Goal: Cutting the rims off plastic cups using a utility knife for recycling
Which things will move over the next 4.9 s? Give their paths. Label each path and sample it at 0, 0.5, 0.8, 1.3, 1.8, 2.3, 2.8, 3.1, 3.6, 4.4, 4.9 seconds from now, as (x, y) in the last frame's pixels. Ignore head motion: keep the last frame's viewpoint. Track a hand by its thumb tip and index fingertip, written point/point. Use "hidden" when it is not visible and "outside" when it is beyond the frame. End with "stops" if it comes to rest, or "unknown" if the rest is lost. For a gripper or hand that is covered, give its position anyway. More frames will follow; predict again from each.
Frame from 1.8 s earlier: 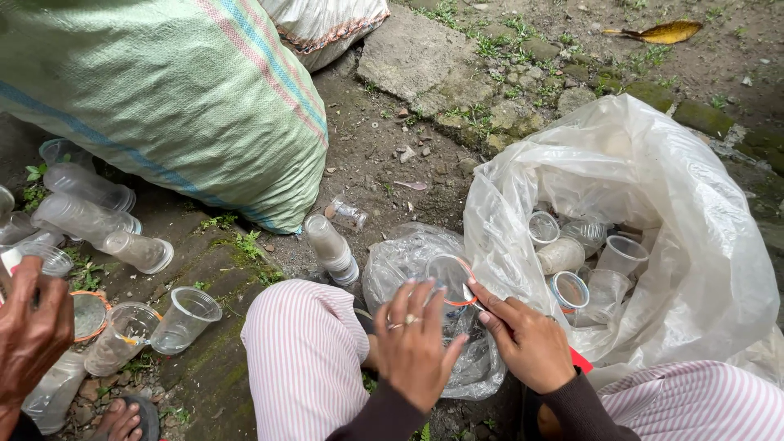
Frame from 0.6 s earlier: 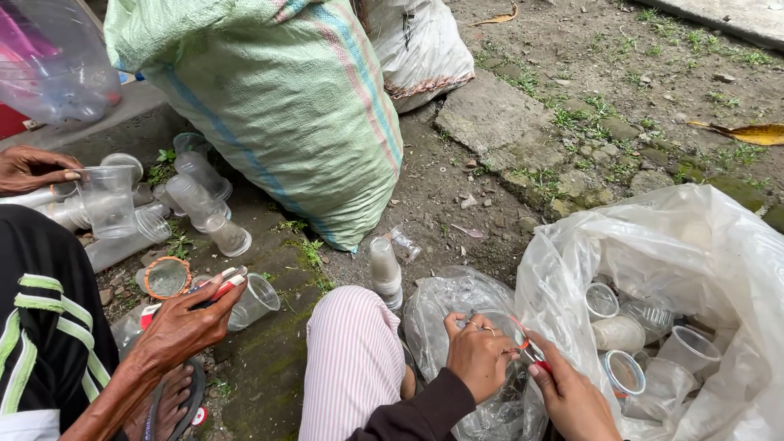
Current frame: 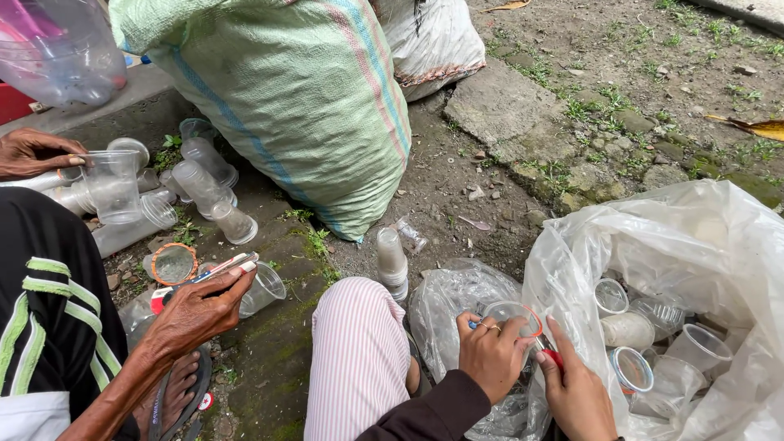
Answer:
clear plastic cup with orange rim: (507, 331) (506, 332) (502, 328) (539, 376) (506, 364) (512, 343) (500, 346) (507, 349) (517, 353) (509, 361) (511, 357)
red utility knife: (551, 356) (547, 357) (539, 357) (554, 351) (548, 365) (565, 366) (550, 374) (556, 370) (550, 367) stops
left hand: (526, 336)/(526, 324) (521, 332)/(525, 334) (522, 346)/(527, 340) (543, 381)/(546, 384) (489, 324)/(492, 320) (531, 374)/(517, 319) (511, 376)/(503, 337) (514, 381)/(508, 335) (541, 392)/(513, 327) (506, 343)/(507, 340) (507, 344)/(508, 348)
right hand: (543, 360)/(546, 323) (540, 367)/(542, 332) (535, 370)/(538, 336) (542, 359)/(553, 346) (529, 368)/(530, 367) (541, 364)/(538, 362) (535, 374)/(541, 367) (538, 368)/(545, 361) stops

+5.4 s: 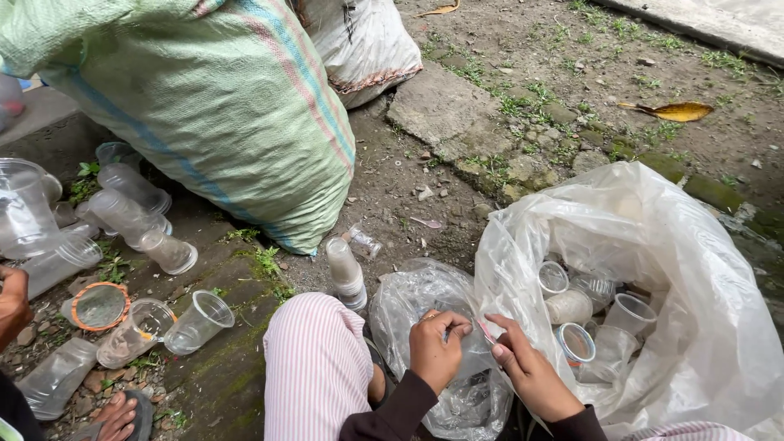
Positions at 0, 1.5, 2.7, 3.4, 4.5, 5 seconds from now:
clear plastic cup with orange rim: (472, 345) (466, 328) (456, 316) (426, 302) (455, 329) (459, 356)
red utility knife: (503, 352) (508, 353) (498, 341) (523, 322) (495, 345) (488, 347)
left hand: (462, 332)/(467, 332) (488, 355)/(462, 350) (465, 335)/(472, 338) (444, 322)/(445, 326) (462, 342)/(451, 327) (454, 330)/(464, 326)
right hand: (496, 348)/(487, 322) (499, 356)/(490, 339) (489, 345)/(490, 321) (514, 323)/(515, 324) (479, 347)/(483, 305) (484, 355)/(475, 322)

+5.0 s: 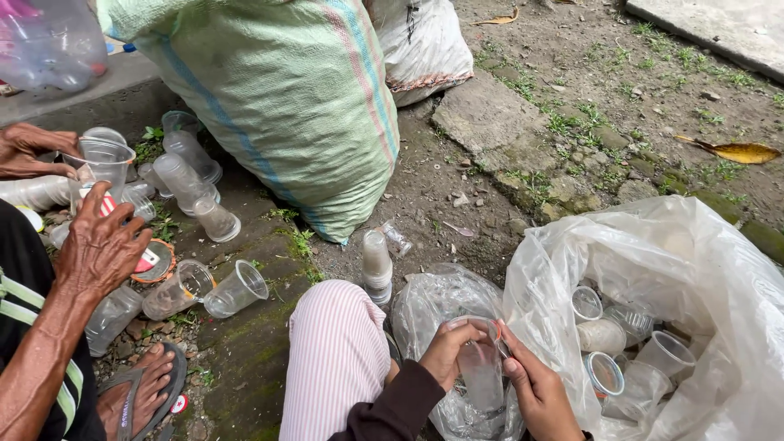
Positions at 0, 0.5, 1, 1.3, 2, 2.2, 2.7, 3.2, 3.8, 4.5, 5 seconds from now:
red utility knife: (510, 355) (514, 354) (513, 354) (515, 360) (516, 359) (518, 356) (517, 366) (525, 351) (523, 370) (527, 378) (528, 371)
left hand: (476, 334)/(487, 332) (492, 335)/(489, 334) (494, 342)/(489, 337) (490, 347)/(485, 345) (491, 346)/(494, 344) (483, 330)/(496, 337) (487, 340)/(487, 342) (471, 326)/(493, 322) (484, 345)/(481, 336) (486, 345)/(481, 341) (498, 347)/(490, 347)
right hand: (505, 363)/(498, 330) (511, 363)/(504, 334) (512, 364)/(504, 333) (515, 369)/(501, 341) (518, 369)/(504, 339) (519, 366)/(507, 339) (517, 371)/(500, 342) (516, 357)/(509, 329) (521, 378)/(501, 346) (531, 386)/(507, 351) (533, 376)/(513, 348)

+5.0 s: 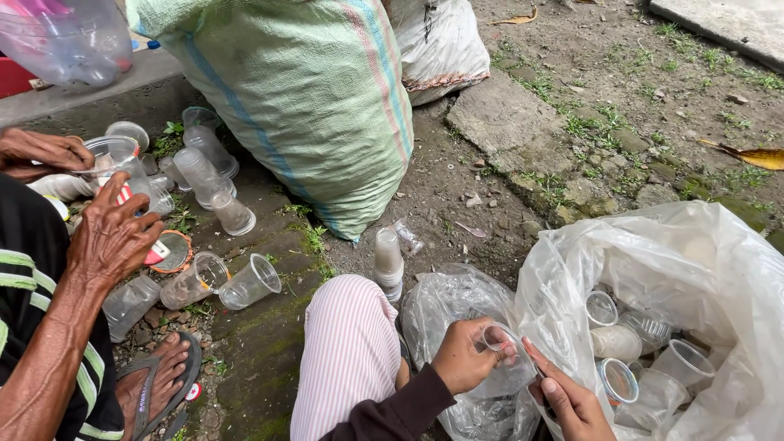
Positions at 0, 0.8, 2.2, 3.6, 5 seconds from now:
red utility knife: (543, 379) (542, 387) (543, 392) (557, 387) (545, 395)
left hand: (514, 352)/(505, 352) (504, 368)/(505, 362) (510, 380)/(511, 383) (501, 383)/(524, 342) (507, 386)/(513, 354)
right hand: (548, 384)/(529, 354) (544, 393)/(519, 359) (545, 401)/(522, 368) (544, 392)/(542, 349) (544, 399)/(527, 359)

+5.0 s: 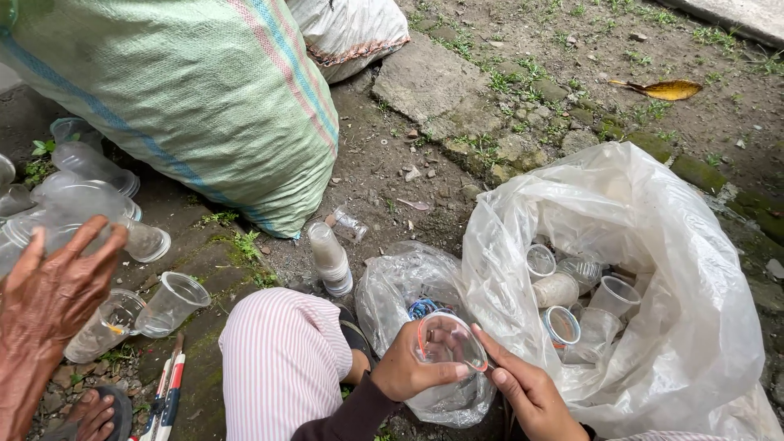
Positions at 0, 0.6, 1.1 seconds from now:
clear plastic cup with orange rim: (446, 348) (434, 360) (434, 372)
left hand: (458, 371)/(461, 336) (455, 358)/(452, 359) (456, 372)/(451, 368)
right hand: (495, 374)/(476, 337) (489, 381)/(467, 344) (490, 390)/(469, 354)

